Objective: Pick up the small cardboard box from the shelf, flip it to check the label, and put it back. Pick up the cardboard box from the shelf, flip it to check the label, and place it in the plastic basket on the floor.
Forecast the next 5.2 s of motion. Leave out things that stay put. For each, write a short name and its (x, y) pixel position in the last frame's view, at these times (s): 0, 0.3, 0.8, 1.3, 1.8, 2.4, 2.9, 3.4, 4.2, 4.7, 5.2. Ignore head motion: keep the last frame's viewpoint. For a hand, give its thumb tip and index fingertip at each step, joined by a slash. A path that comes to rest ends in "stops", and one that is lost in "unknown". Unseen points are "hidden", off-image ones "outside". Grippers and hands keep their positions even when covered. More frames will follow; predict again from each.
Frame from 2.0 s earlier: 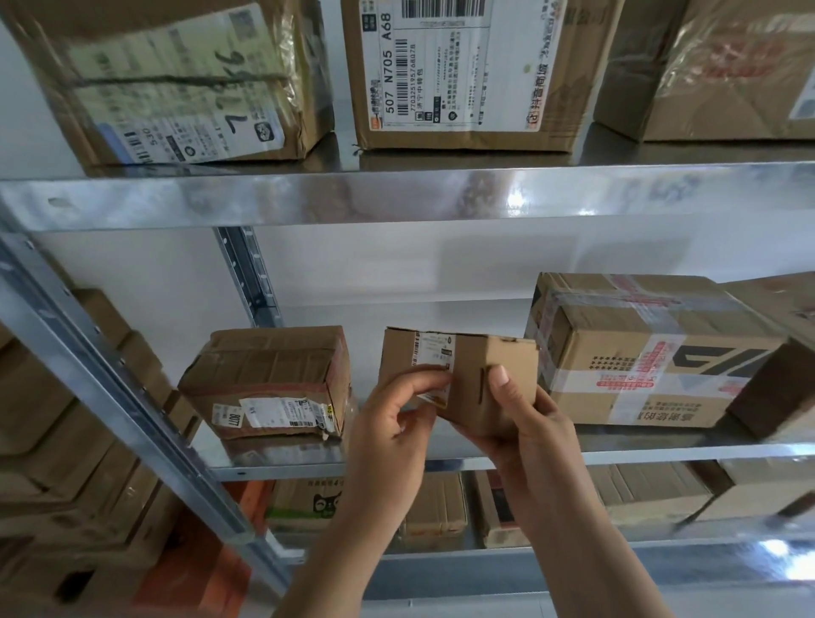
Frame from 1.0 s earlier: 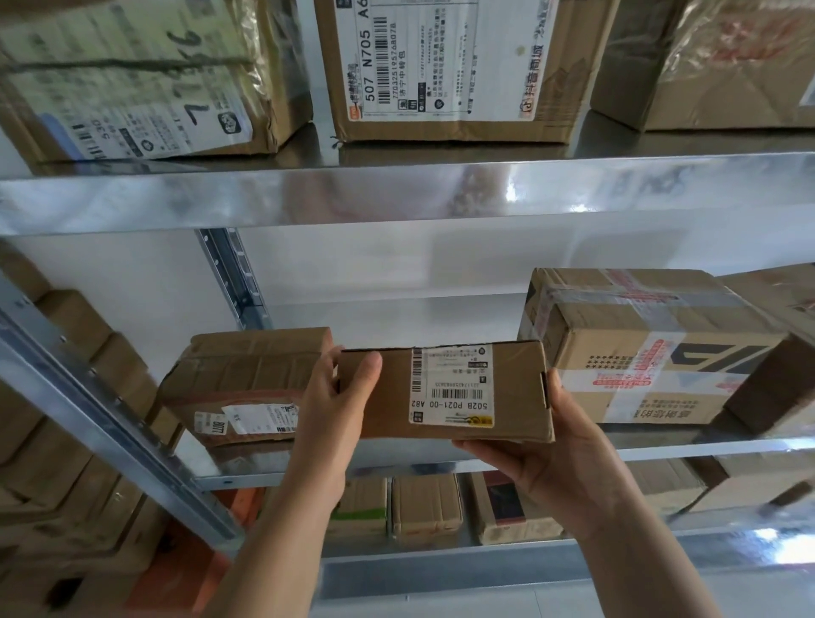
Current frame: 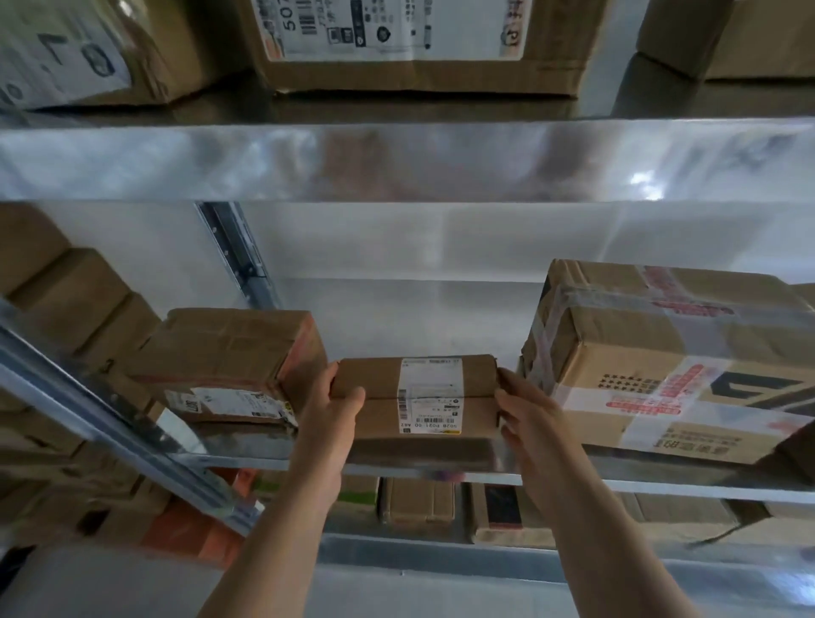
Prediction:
cardboard box with black logo and red-white tape: (675, 363) (675, 363) (675, 363) (675, 363) (676, 367) (666, 376) (682, 387) (735, 391) (714, 379) (686, 374) (734, 384)
left hand: (357, 383)/(344, 359) (358, 388)/(340, 364) (368, 379)/(343, 342) (524, 391)/(498, 344) (601, 380)/(554, 346) (597, 391)/(575, 345) (544, 375)/(553, 332) (659, 382)/(649, 382) (614, 388)/(612, 384) (604, 394)/(599, 392) (699, 400)/(665, 391)
right hand: (496, 400)/(484, 373) (488, 402)/(477, 385) (499, 416)/(497, 402) (665, 459)/(655, 411) outside outside outside outside outside outside outside

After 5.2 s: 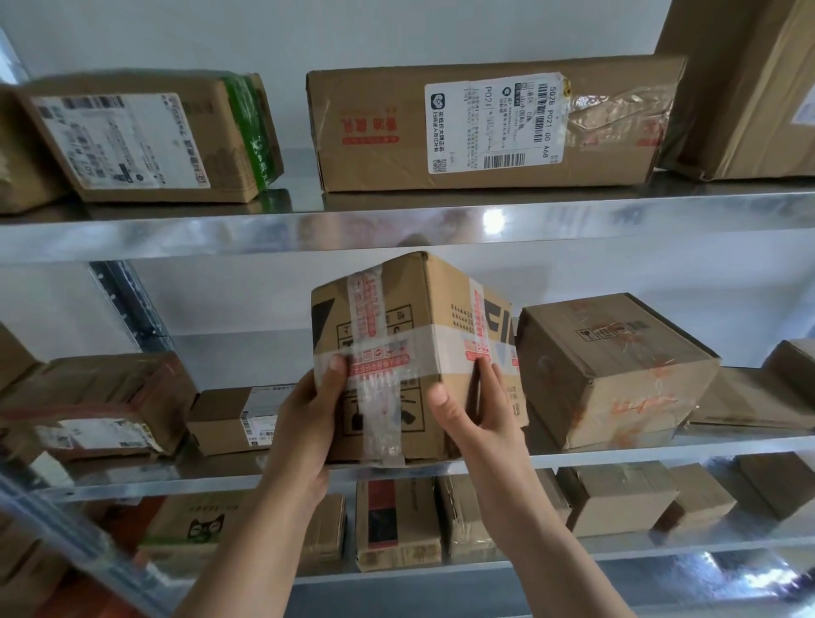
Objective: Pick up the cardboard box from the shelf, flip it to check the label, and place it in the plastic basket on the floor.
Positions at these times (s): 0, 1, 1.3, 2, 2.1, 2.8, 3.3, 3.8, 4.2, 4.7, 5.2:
cardboard box with black logo and red-white tape: (414, 359) (454, 363) (442, 375) (426, 396) (426, 391) (450, 373) (474, 440) outside outside outside hidden
left hand: (340, 358)/(362, 365) (356, 364)/(375, 375) (328, 382)/(337, 394) (311, 359)/(324, 380) (314, 355)/(325, 373) (324, 372)/(331, 363) (333, 404)/(341, 404) (364, 562)/(384, 575) outside outside outside
right hand: (427, 396)/(471, 336) (527, 359)/(506, 353) (537, 370)/(503, 368) (543, 389)/(533, 382) (538, 372)/(516, 390) (569, 383)/(520, 384) (622, 456)/(563, 448) outside outside unknown

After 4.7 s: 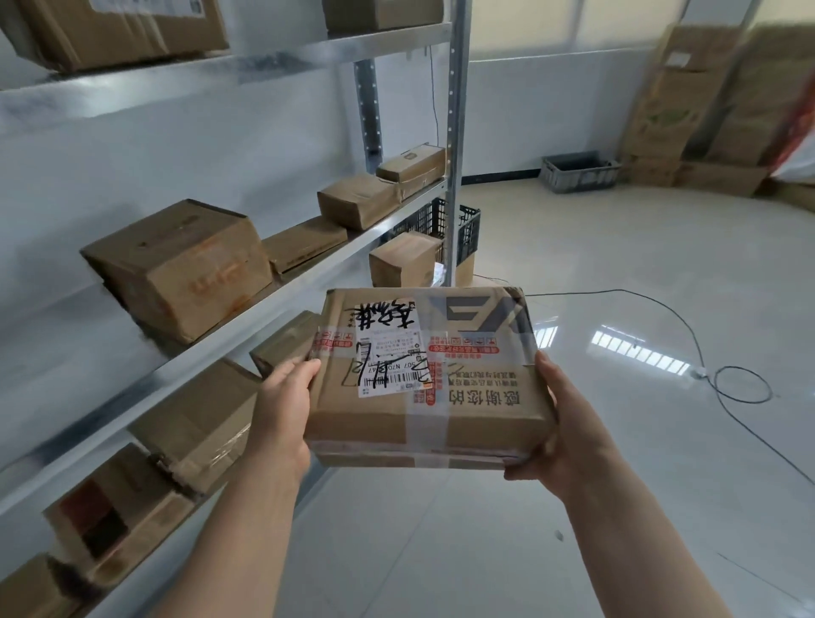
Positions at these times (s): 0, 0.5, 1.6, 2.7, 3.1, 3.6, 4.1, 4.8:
cardboard box with black logo and red-white tape: (427, 376) (511, 332) (565, 224) (577, 176) (544, 157) (515, 150) (482, 155) (458, 179)
left hand: (313, 359)/(328, 357) (425, 304)/(438, 298) (508, 203)/(519, 200) (537, 166)/(546, 161) (511, 147)/(517, 145) (485, 142)/(484, 142) (456, 144)/(453, 147) (431, 170)/(429, 175)
right hand: (543, 357)/(504, 374) (613, 311)/(579, 326) (633, 211)/(611, 220) (621, 159)/(611, 170) (581, 138)/(573, 149) (544, 137)/(542, 141) (505, 146)/(502, 154) (481, 170)/(481, 174)

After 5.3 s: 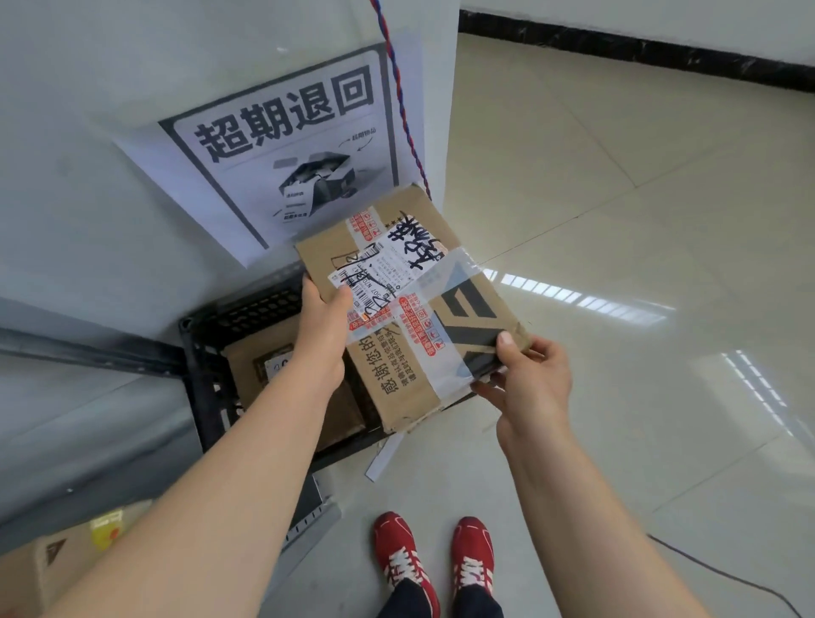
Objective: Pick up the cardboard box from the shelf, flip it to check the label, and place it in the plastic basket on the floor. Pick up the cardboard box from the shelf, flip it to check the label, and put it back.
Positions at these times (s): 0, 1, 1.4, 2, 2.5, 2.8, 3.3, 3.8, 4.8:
cardboard box with black logo and red-white tape: (410, 306) (392, 327) (397, 334) (395, 321) stops
left hand: (345, 288)/(335, 270) (357, 344)/(343, 310) (373, 367)/(378, 341) (348, 361)/(324, 360) (313, 453)/(270, 431) outside unknown
right hand: (499, 339)/(511, 340) (462, 372)/(458, 350) (431, 368)/(439, 364) (407, 359)/(408, 343) (377, 443)/(386, 401) outside/(336, 575) unknown

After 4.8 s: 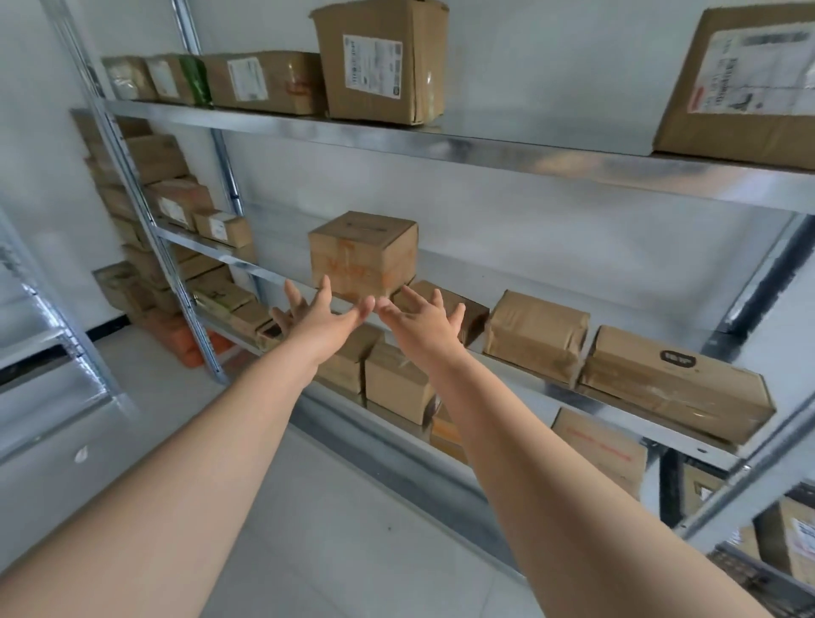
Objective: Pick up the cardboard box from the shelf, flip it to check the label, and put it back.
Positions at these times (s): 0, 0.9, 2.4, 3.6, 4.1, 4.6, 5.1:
cardboard box with orange tape: (364, 259) (364, 259) (374, 264) (346, 239) (345, 241) (349, 236) (344, 232)
left hand: (377, 292)/(324, 271) (311, 218)/(285, 212) (325, 224)/(327, 227) (268, 215)/(275, 211) (267, 215)/(283, 212) (269, 212)/(280, 227) (261, 203)/(277, 213)
right hand: (370, 296)/(389, 295) (309, 224)/(328, 222) (373, 238)/(393, 250) (334, 232)/(350, 234) (332, 233)/(347, 237) (336, 242)/(344, 240) (333, 239)/(336, 247)

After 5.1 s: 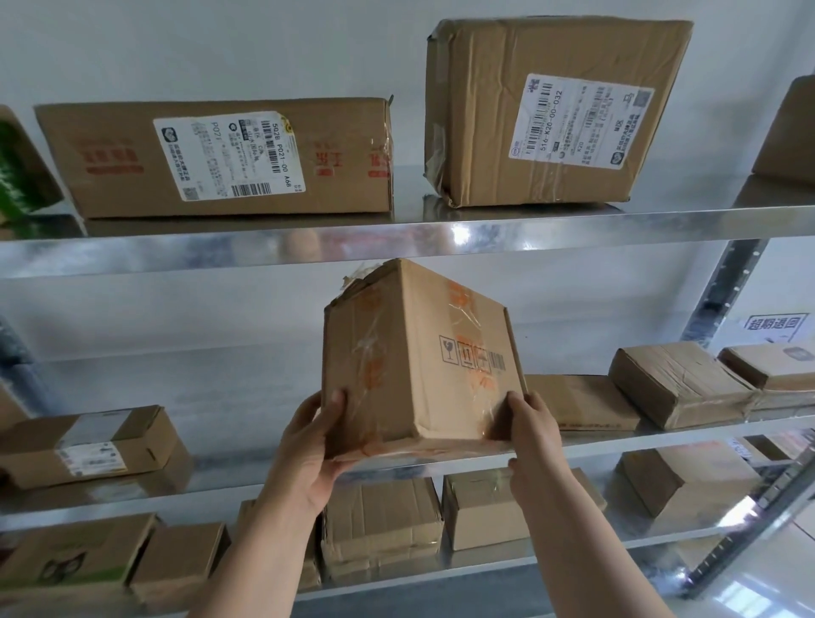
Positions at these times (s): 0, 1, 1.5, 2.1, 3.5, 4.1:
cardboard box with orange tape: (420, 363) (415, 348) (433, 362) (427, 374) (404, 375) (439, 384)
left hand: (343, 391)/(350, 389) (351, 364)/(346, 358) (352, 401)/(356, 375) (340, 392)/(343, 414) (306, 366)/(315, 369) (322, 358)/(344, 350)
right hand: (507, 394)/(497, 402) (462, 366)/(463, 358) (493, 375)/(485, 379) (501, 401)/(493, 398) (453, 393)/(485, 346) (508, 370)/(496, 396)

